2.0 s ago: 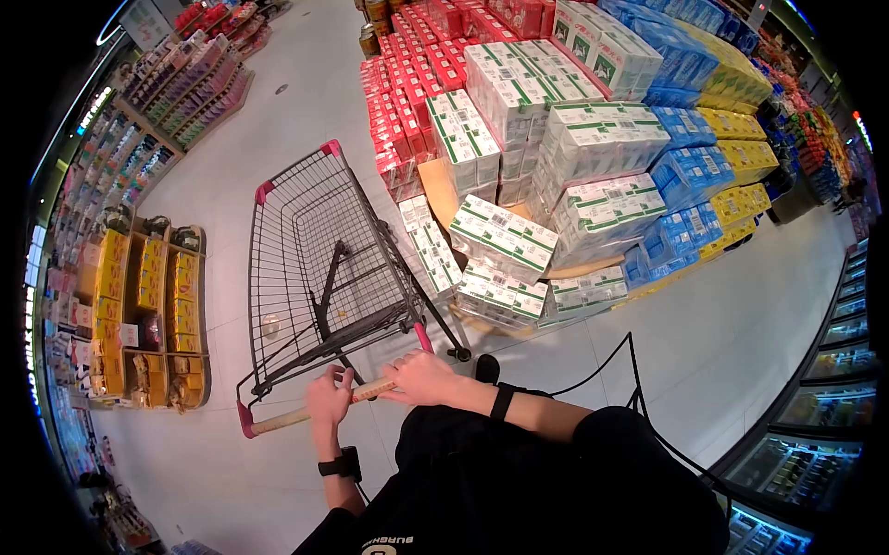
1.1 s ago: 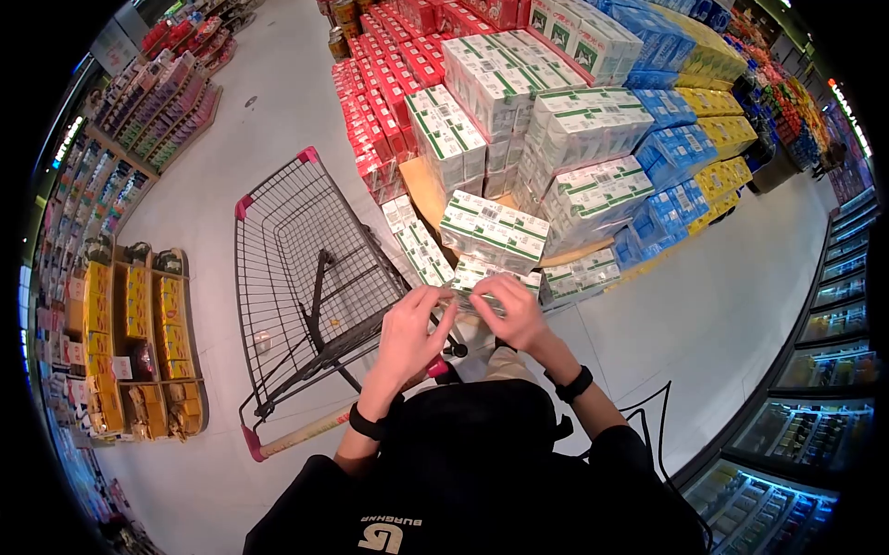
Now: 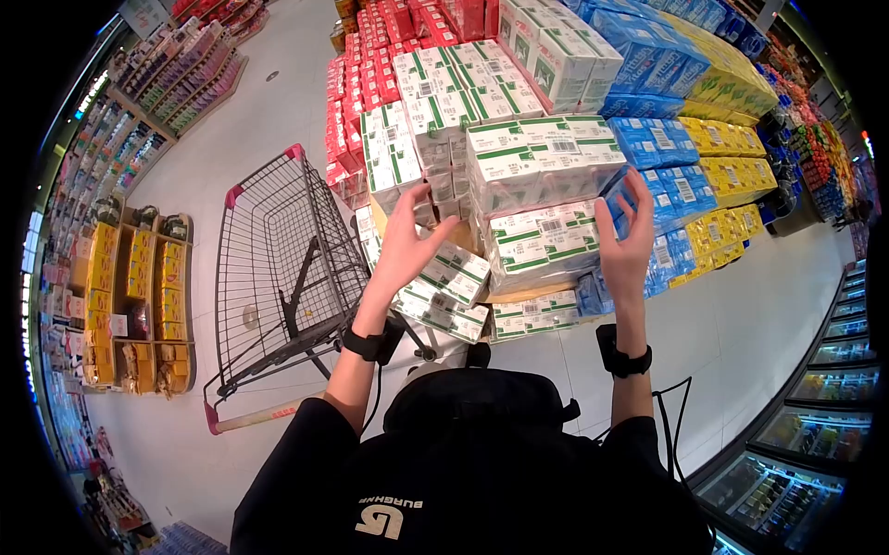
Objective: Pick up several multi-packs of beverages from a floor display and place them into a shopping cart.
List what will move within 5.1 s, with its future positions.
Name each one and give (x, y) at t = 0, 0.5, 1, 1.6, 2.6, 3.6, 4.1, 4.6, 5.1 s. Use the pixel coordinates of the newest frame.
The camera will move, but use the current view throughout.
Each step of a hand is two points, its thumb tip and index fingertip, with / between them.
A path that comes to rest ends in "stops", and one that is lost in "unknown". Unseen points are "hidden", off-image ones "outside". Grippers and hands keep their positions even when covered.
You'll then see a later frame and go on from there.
white and green milk carton multi-pack: (447, 266) (427, 257) (426, 261) (432, 270) (431, 285) (418, 323) (391, 331) (371, 357) (386, 358)
left hand: (453, 223)/(430, 188) (399, 236)/(392, 241) (407, 237)/(403, 238) (409, 239)/(405, 239) (400, 252)/(406, 258) (338, 305)/(375, 302) (325, 368)/(326, 355) (284, 387)/(300, 380) (309, 455)/(273, 413)
right hand: (603, 203)/(628, 174) (419, 288)/(428, 244) (424, 284)/(438, 235) (446, 320)/(463, 271) (452, 333)/(485, 290) (457, 358)/(466, 300) (435, 311)/(422, 336) (417, 348)/(400, 339) (420, 348)/(383, 336)

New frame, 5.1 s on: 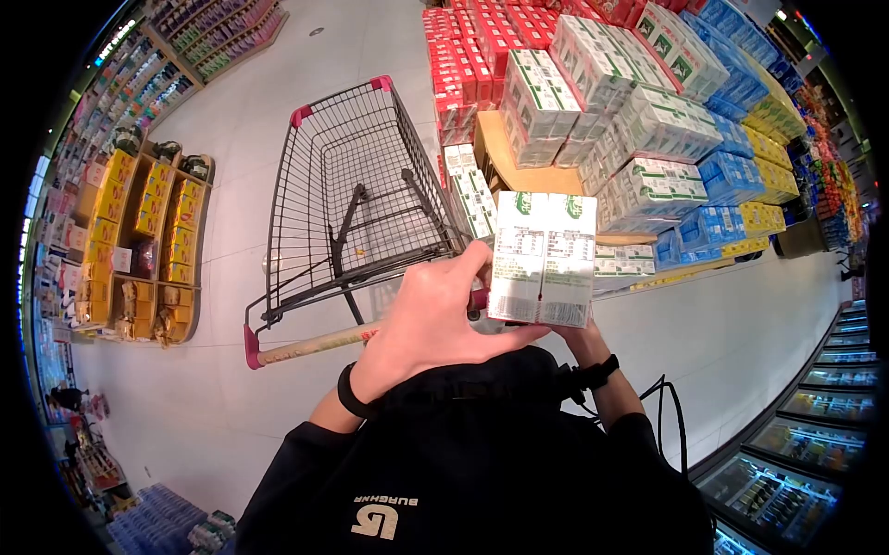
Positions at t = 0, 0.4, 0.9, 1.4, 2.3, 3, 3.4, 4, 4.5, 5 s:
white and green milk carton multi-pack: (543, 259) (551, 274) (501, 235) (480, 258) (462, 280) (476, 256) (498, 277) (490, 290) (474, 250) (484, 260)
left hand: (536, 329)/(499, 270) (537, 341)/(507, 278) (453, 244)/(445, 243) (408, 235)/(435, 247) (306, 264)/(374, 217) (354, 222)/(404, 216) (408, 231)/(437, 247) (432, 273)/(477, 276) (452, 272)/(449, 236) (425, 238)/(445, 227)
right hand: (585, 248)/(533, 242) (578, 246)/(524, 241) (580, 232)/(533, 225) (537, 264)/(533, 244) (502, 334)/(550, 243) (524, 312)/(561, 243) (580, 262)/(545, 254) (579, 250)/(536, 195) (500, 229)/(485, 210) (520, 206)/(479, 214)

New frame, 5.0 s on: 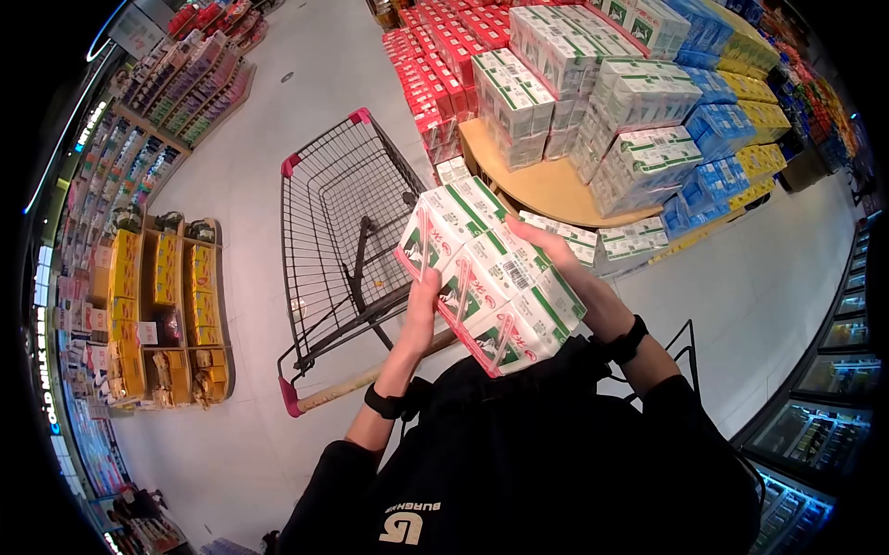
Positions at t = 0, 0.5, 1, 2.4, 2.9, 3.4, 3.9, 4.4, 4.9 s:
white and green milk carton multi-pack: (489, 275) (466, 271) (442, 229) (494, 213) (454, 212) (431, 226) (470, 248) (484, 290) (342, 265)
left hand: (427, 267)/(446, 248) (389, 252)/(443, 227) (350, 246)/(408, 198) (521, 308)/(442, 225) (397, 232)/(379, 209) (303, 271)/(355, 212) (355, 278)/(394, 250) (398, 321)/(411, 315) (269, 294)/(305, 278)
right hand: (510, 216)/(474, 231) (509, 212)/(486, 233) (493, 333)/(523, 229) (613, 213)/(524, 194) (566, 201)/(499, 216) (497, 263)/(496, 209) (541, 294)/(523, 226) (544, 307)/(513, 224) (396, 275)/(394, 206)

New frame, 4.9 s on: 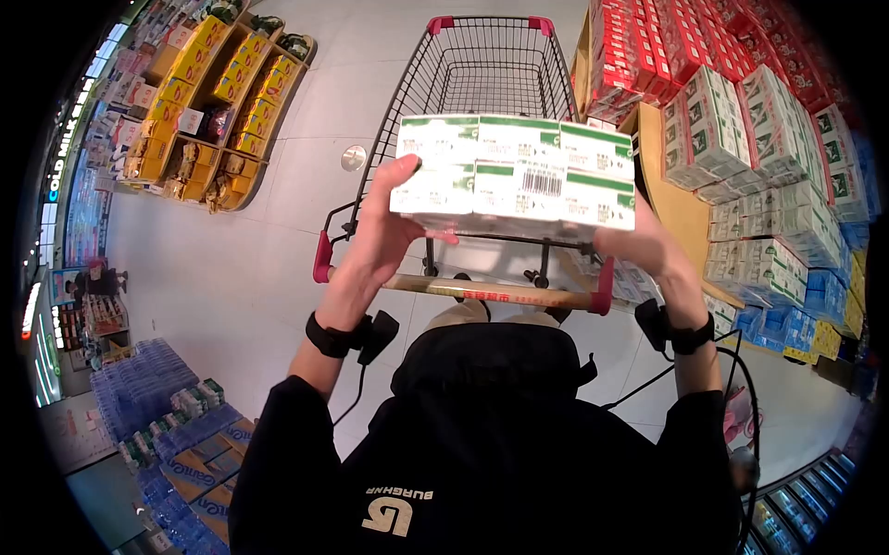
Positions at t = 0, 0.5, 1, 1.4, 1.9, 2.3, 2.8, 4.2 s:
white and green milk carton multi-pack: (514, 176) (455, 89) (478, 137) (472, 170) (462, 190) (462, 191) (464, 197) (454, 194)
left hand: (407, 154)/(446, 157) (387, 73)/(412, 96) (443, 114)/(461, 126) (442, 147)/(452, 157) (434, 162)/(444, 177) (441, 161)/(447, 178) (439, 173)/(440, 187) (440, 204)/(451, 177)
right hand: (582, 238)/(589, 150) (505, 43)/(485, 62) (506, 105)/(497, 117) (496, 146)/(492, 157) (484, 168)/(480, 177) (485, 169)/(489, 180) (486, 173)/(479, 189) (475, 205)/(460, 175)

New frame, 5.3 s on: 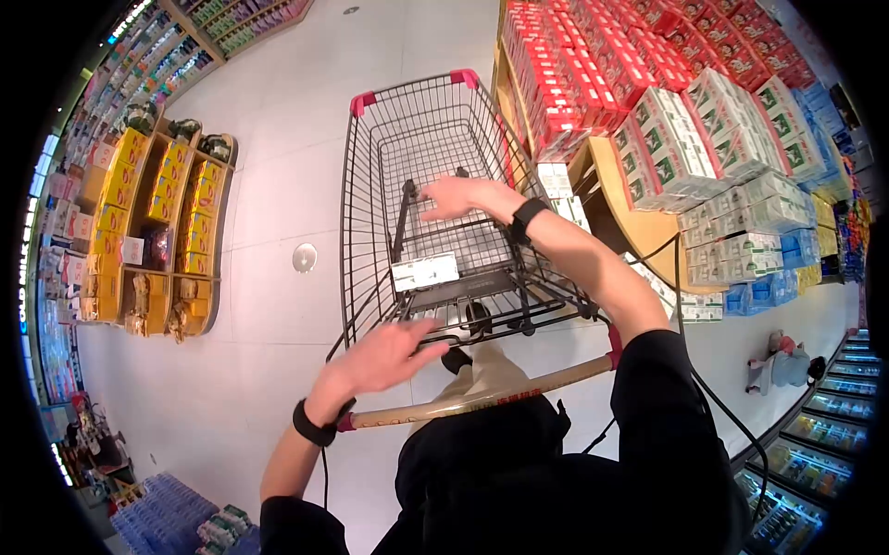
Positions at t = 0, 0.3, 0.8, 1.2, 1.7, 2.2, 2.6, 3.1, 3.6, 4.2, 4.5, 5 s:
wire shopping cart with pink corners: (444, 229) (444, 229) (444, 229) (434, 239) (455, 240) (467, 249) (475, 259) (497, 303) (522, 347) (562, 351) (582, 377) (623, 426)
left hand: (444, 348)/(436, 325) (460, 437)/(447, 382) (467, 407)/(446, 380) (460, 380)/(434, 360) (447, 364)/(431, 365) (435, 367)/(417, 373) (446, 381)/(424, 384) (461, 424)/(447, 425) (490, 462)/(482, 462) (527, 490)/(523, 492) (553, 504)/(549, 505) (599, 514)/(591, 514)
right hand: (422, 220)/(424, 198) (479, 295)/(473, 260) (514, 399)/(511, 368) (550, 396)/(545, 378) (572, 371)/(576, 367) (578, 377)/(581, 369) (581, 385)/(584, 377) (600, 414)/(603, 403) (621, 428)/(622, 421) (641, 438)/(641, 435) (656, 442)/(655, 439) (683, 442)/(681, 437)

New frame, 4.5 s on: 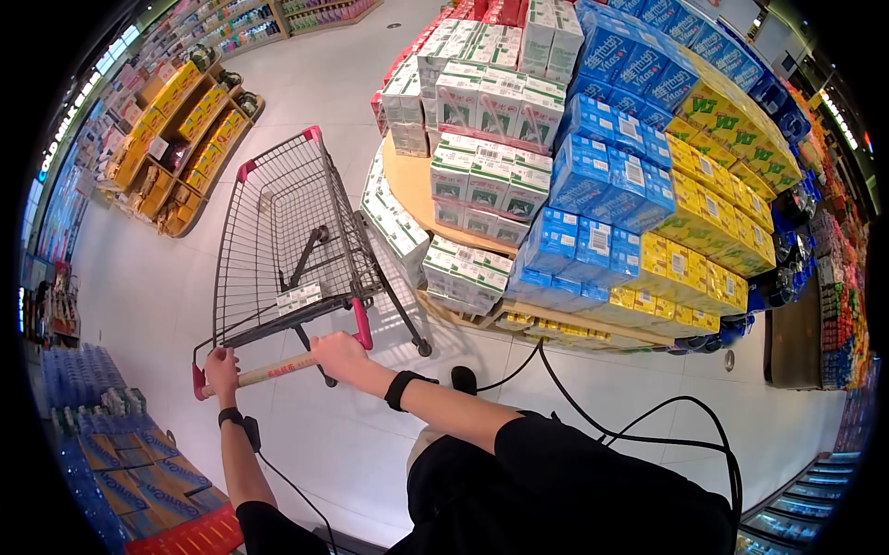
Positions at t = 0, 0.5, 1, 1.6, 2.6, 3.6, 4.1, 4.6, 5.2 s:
wire shopping cart with pink corners: (289, 253) (295, 297) (316, 331) (340, 362) (359, 386) (357, 369) (347, 354) stops
left hand: (229, 348)/(231, 354) (253, 394)/(257, 399) (292, 439)/(298, 445) (435, 430)/(435, 437) (477, 432)/(478, 441) (483, 416)/(476, 422) (587, 315)/(575, 304) (583, 229)/(593, 227) (560, 207)/(580, 219)
right hand: (329, 358)/(326, 351) (362, 385)/(363, 377) (411, 414)/(410, 410) (456, 441)/(450, 432) (508, 437)/(506, 429) (557, 419)/(536, 417) (634, 309)/(641, 274) (626, 202)/(645, 154) (605, 203)/(620, 147)

